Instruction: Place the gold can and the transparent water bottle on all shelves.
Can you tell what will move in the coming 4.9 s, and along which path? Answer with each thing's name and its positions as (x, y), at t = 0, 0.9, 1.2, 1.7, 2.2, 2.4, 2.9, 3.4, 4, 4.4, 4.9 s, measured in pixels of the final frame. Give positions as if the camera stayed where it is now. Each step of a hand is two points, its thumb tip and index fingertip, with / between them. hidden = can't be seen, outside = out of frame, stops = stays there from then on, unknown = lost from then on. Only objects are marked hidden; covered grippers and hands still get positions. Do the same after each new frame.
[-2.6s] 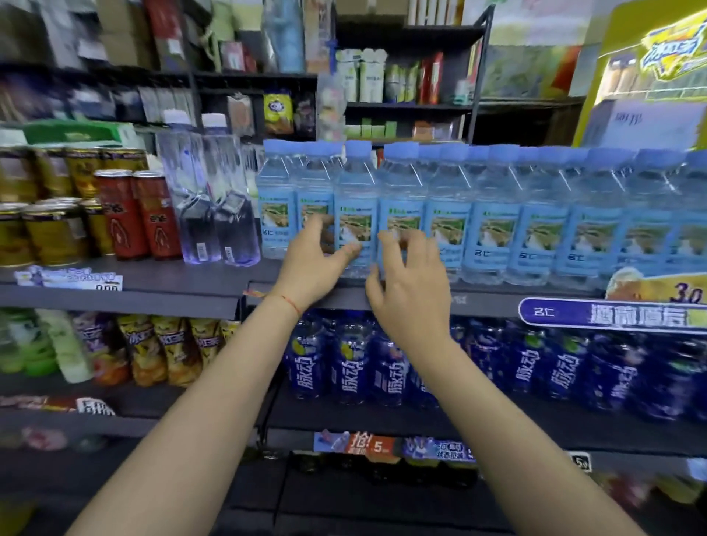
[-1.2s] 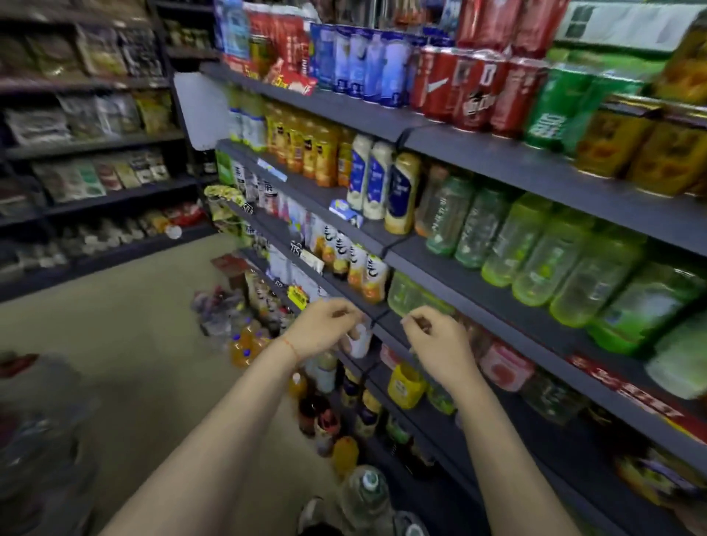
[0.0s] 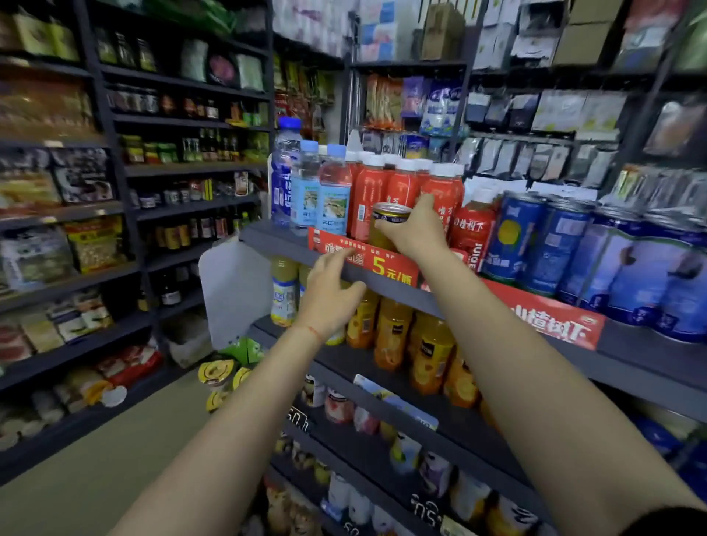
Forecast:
gold can: (389, 225) outside hidden hidden hidden hidden hidden hidden hidden hidden hidden
left hand: (358, 282)/(353, 248) (582, 318)/(575, 307) outside unknown
right hand: (377, 219)/(420, 200) (645, 279)/(600, 313) outside unknown

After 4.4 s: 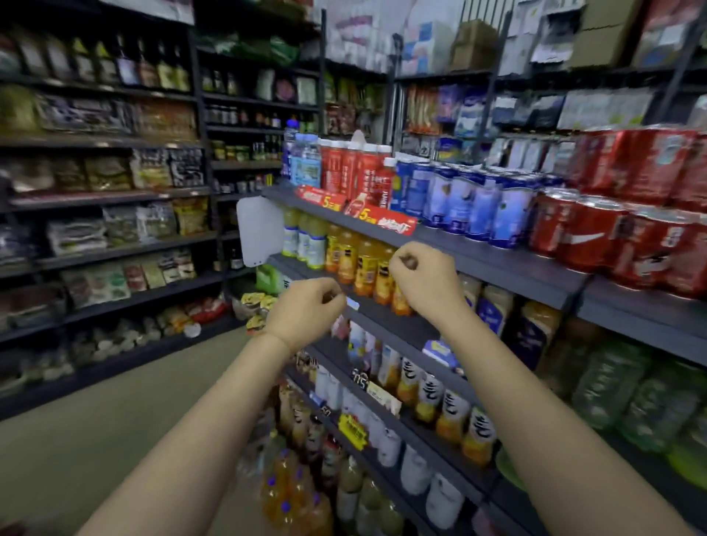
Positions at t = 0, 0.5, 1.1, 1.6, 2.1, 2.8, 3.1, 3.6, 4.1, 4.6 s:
clear water bottle with light blue label: (310, 164) (310, 164) (304, 152) (265, 207) (330, 294) outside hidden hidden hidden hidden
left hand: (342, 292)/(342, 308) (275, 217)/(280, 220) (262, 190)/(269, 193) (262, 196)/(281, 209) (340, 282)/(354, 291) outside unknown
right hand: (396, 260)/(393, 272) (316, 184)/(319, 177) (294, 154)/(312, 146) (265, 191)/(272, 199) (322, 301)/(348, 295) outside unknown

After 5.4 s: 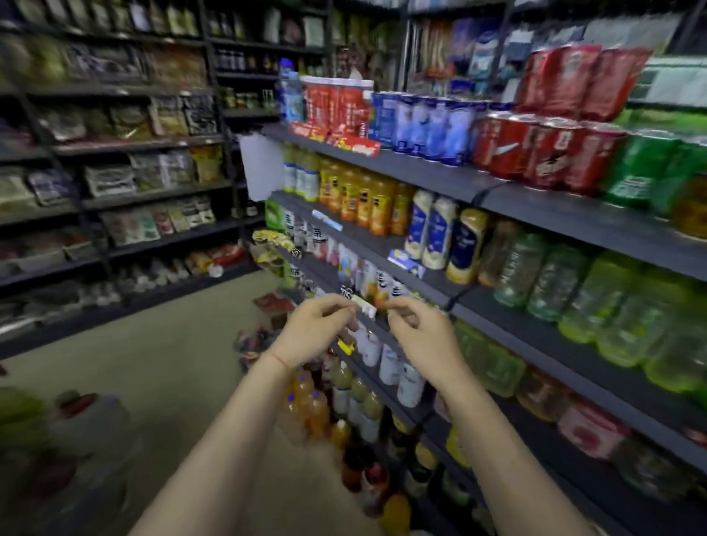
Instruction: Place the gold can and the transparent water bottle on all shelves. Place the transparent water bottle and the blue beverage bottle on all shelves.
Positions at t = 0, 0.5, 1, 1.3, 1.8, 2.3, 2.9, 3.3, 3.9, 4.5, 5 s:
clear water bottle with light blue label: (293, 99) (293, 99) (293, 99) (294, 102) (269, 165) (342, 311) outside outside hidden hidden hidden
left hand: (350, 309)/(358, 317) (273, 154)/(278, 149) (272, 126)/(274, 117) (277, 131)/(278, 122) (262, 161)/(275, 168) (353, 302)/(357, 323) outside outside unknown
right hand: (392, 308)/(381, 302) (300, 150)/(301, 140) (281, 112)/(293, 103) (286, 106)/(302, 104) (262, 167)/(271, 162) (359, 339)/(351, 340) outside outside unknown

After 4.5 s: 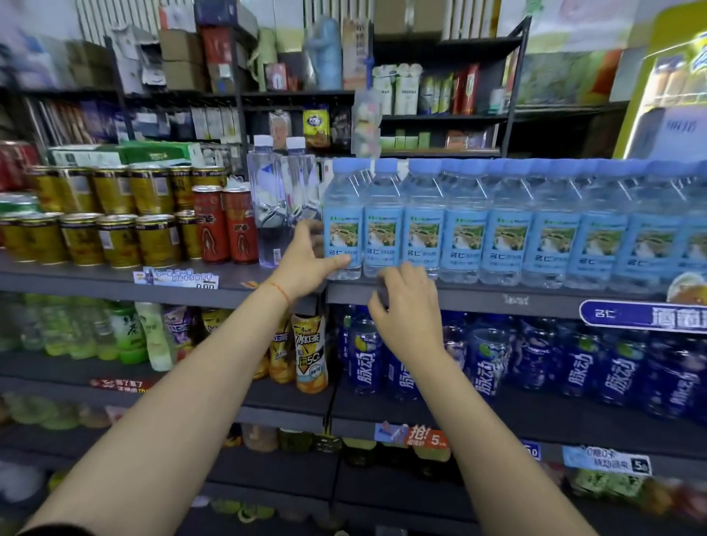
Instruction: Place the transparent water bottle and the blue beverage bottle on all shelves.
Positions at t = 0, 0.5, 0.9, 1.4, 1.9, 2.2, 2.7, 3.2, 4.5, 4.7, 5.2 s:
dark blue beverage bottle: outside outside outside outside outside outside outside outside outside outside (134, 458)
left hand: (348, 259)/(327, 229) (338, 259)/(318, 228) (28, 386)/(30, 397) outside outside outside outside outside outside outside (78, 513)/(148, 450)
right hand: (377, 291)/(382, 279) (370, 311)/(376, 278) (71, 374)/(83, 364) outside outside outside outside outside outside outside (93, 490)/(152, 449)

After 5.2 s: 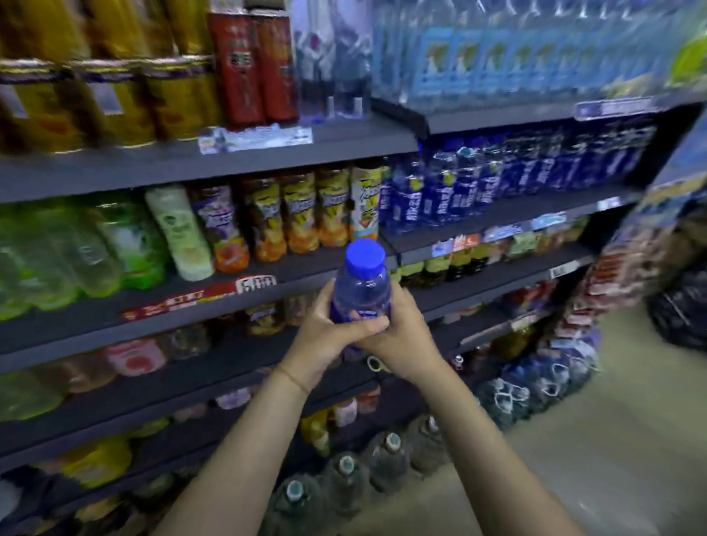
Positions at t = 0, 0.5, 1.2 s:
dark blue beverage bottle: (361, 296) (480, 211) (515, 172)
left hand: (386, 327)/(367, 287) (451, 220)/(451, 202) (496, 194)/(500, 159)
right hand: (342, 332)/(359, 290) (467, 224)/(485, 204) (507, 189)/(513, 171)

